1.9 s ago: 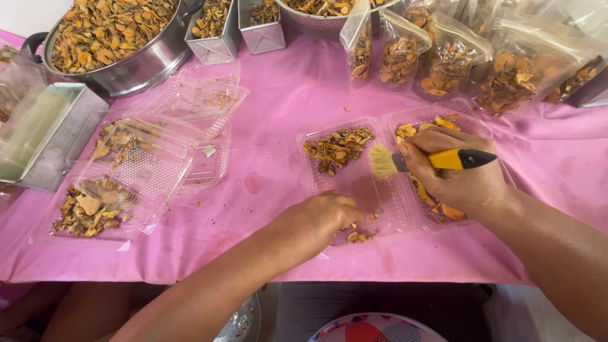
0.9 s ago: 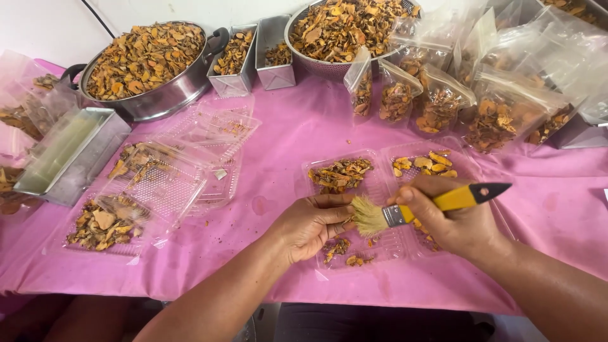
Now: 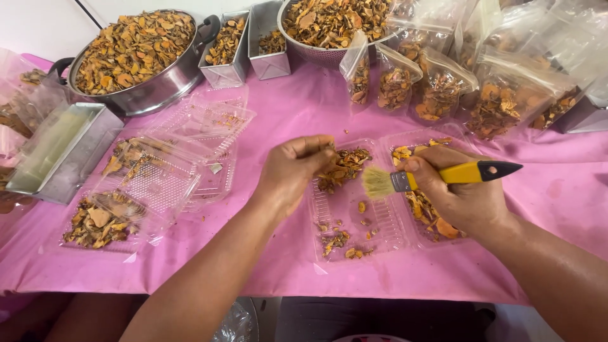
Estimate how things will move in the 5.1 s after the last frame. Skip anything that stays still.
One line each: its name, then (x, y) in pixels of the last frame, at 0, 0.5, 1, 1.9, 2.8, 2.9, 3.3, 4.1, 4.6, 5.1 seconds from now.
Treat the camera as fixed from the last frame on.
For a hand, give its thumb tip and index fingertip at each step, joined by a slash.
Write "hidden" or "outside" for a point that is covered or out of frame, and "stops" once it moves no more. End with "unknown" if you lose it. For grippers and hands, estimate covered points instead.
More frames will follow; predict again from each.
yellow and black paintbrush: (438, 177) (430, 180) (430, 179) (421, 185) (418, 188) stops
left hand: (332, 154)/(332, 139) (323, 157)/(353, 148) (314, 157)/(325, 163) (341, 251)/(345, 256) (307, 244)/(325, 248) (313, 244)/(333, 254) (315, 238)/(331, 241) (320, 248)/(338, 258) (340, 243)/(347, 247) (346, 249)/(361, 254)
right hand: (410, 162)/(398, 167) (402, 165)/(401, 174) (402, 164)/(410, 180) (394, 168)/(408, 186) (392, 171)/(413, 193) stops

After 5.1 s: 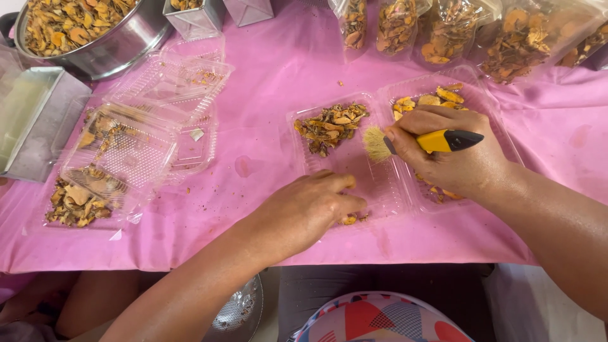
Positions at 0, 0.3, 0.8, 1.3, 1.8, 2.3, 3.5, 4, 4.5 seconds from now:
yellow and black paintbrush: (421, 143) (422, 143) (420, 142) (417, 143) (420, 145) (429, 139) (442, 131) (422, 152) (355, 170)
small bunch of dried turmeric bits: (351, 218) (350, 217) (343, 215) (345, 218) (352, 222) (351, 206) (321, 112) hidden hidden
left hand: (343, 214)/(359, 219) (338, 214)/(353, 223) (326, 209)/(351, 221) (334, 229)/(361, 221) (342, 224)/(351, 228) (341, 206)/(359, 209) (324, 119)/(330, 105) (306, 108)/(348, 77) (316, 104)/(326, 106)
right hand: (391, 125)/(419, 148) (390, 126)/(418, 150) (389, 126)/(414, 149) (391, 132)/(400, 141) (393, 130)/(411, 152) (398, 124)/(407, 139) (413, 116)/(396, 119) (390, 163)/(378, 152) (331, 191)/(327, 185)

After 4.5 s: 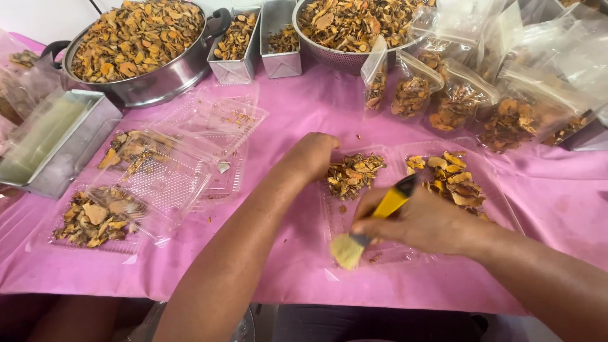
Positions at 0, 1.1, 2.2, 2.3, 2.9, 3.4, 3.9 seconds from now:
yellow and black paintbrush: (378, 217) (417, 216) (427, 224) (419, 204) (460, 224) (437, 170) (429, 196)
clear clamshell container with dried turmeric slices: (404, 201) (396, 219) (350, 228) (351, 222) (358, 208) (372, 184) (367, 184)
left hand: (336, 155)/(343, 157) (303, 184)/(316, 191) outside/(320, 319) outside/(324, 311) (362, 296)/(367, 291) (390, 285)/(410, 246) (374, 260)/(389, 243)
right hand: (355, 234)/(351, 228) (396, 218)/(396, 221) (465, 228)/(402, 219) (460, 200)/(397, 202) (447, 232)/(433, 209) (430, 177)/(414, 166) (424, 208)/(396, 199)

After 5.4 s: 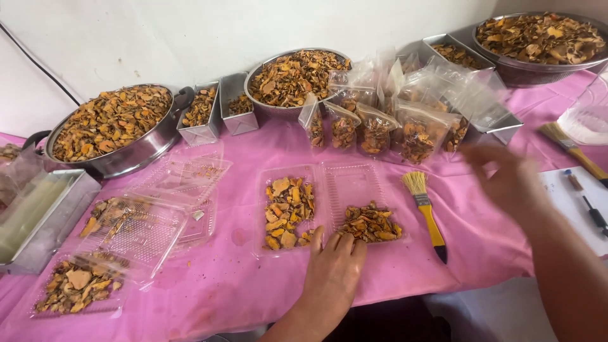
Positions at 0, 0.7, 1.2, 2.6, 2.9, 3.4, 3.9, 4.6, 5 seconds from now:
small clear zip bag: hidden (482, 91) (364, 148) (336, 174) (348, 175) (352, 171) (342, 175) (337, 172) (336, 176)
left hand: (339, 270)/(357, 252) (354, 254)/(358, 254) (364, 183)/(324, 138) (338, 162)/(326, 129) (334, 191)/(338, 132) (365, 205)/(343, 125) (348, 204)/(327, 127) (345, 200)/(320, 127) (332, 198)/(320, 135)
right hand: (471, 161)/(460, 154) (505, 100)/(504, 101) (383, 129)/(382, 137) (344, 173)/(330, 158) (364, 147)/(362, 137) (350, 145)/(361, 155) (349, 168)/(349, 150) (342, 179)/(332, 174) (354, 167)/(349, 159)

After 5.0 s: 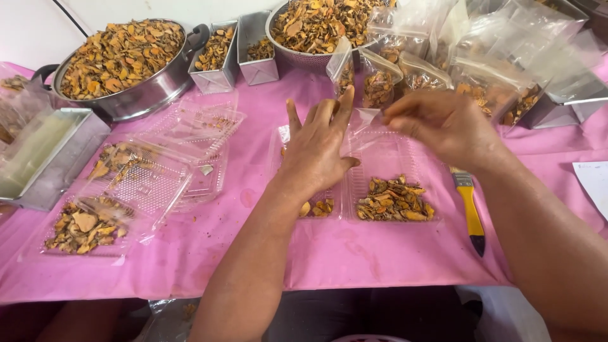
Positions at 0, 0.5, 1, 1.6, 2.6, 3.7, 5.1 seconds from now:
small clear zip bag: (363, 141) (356, 144) (360, 138) (354, 149) (364, 162) (358, 155) (358, 143)
handful of dried turmeric slices: hidden (382, 194) (399, 159) (398, 141) (388, 148) (372, 141) hidden
left hand: (353, 167)/(350, 88) (351, 172)/(354, 102) (361, 174)/(358, 90) (357, 192)/(346, 99) (360, 208)/(361, 110) (373, 194)/(354, 105) (371, 187)/(348, 97)
right hand: (387, 132)/(383, 120) (385, 205)/(358, 188) (395, 161)/(386, 164) (404, 145)/(384, 141) (388, 149)/(372, 138) (369, 144)/(360, 139) (378, 126)/(361, 115)

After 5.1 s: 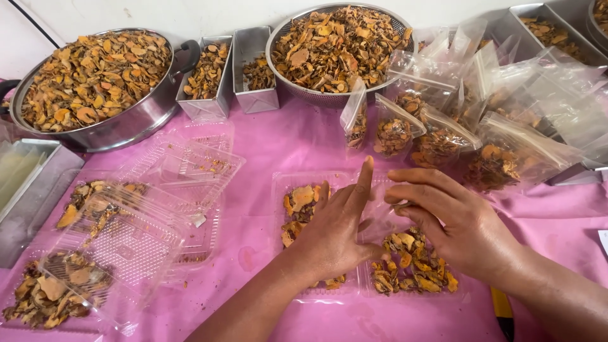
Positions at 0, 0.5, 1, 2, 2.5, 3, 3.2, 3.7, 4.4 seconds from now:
small clear zip bag: (378, 219) (379, 221) (378, 224) (376, 231) (381, 227) (372, 215) (370, 214) (369, 215) (373, 213)
handful of dried turmeric slices: hidden (396, 207) (394, 217) (372, 234) (363, 242) (349, 230) (344, 223) (346, 223) (350, 229)
left hand: (388, 260)/(366, 162) (392, 268)/(371, 164) (394, 269)/(371, 163) (390, 273)/(362, 161) (384, 290)/(373, 168) (377, 266)/(348, 148) (369, 260)/(340, 145) (367, 260)/(347, 149) (370, 261)/(356, 156)
right hand: (405, 208)/(385, 193) (409, 205)/(392, 190) (407, 222)/(385, 201) (403, 235)/(381, 224) (430, 232)/(382, 221) (439, 172)/(429, 162) (419, 260)/(387, 218) (441, 241)/(382, 245) (406, 202)/(401, 193)

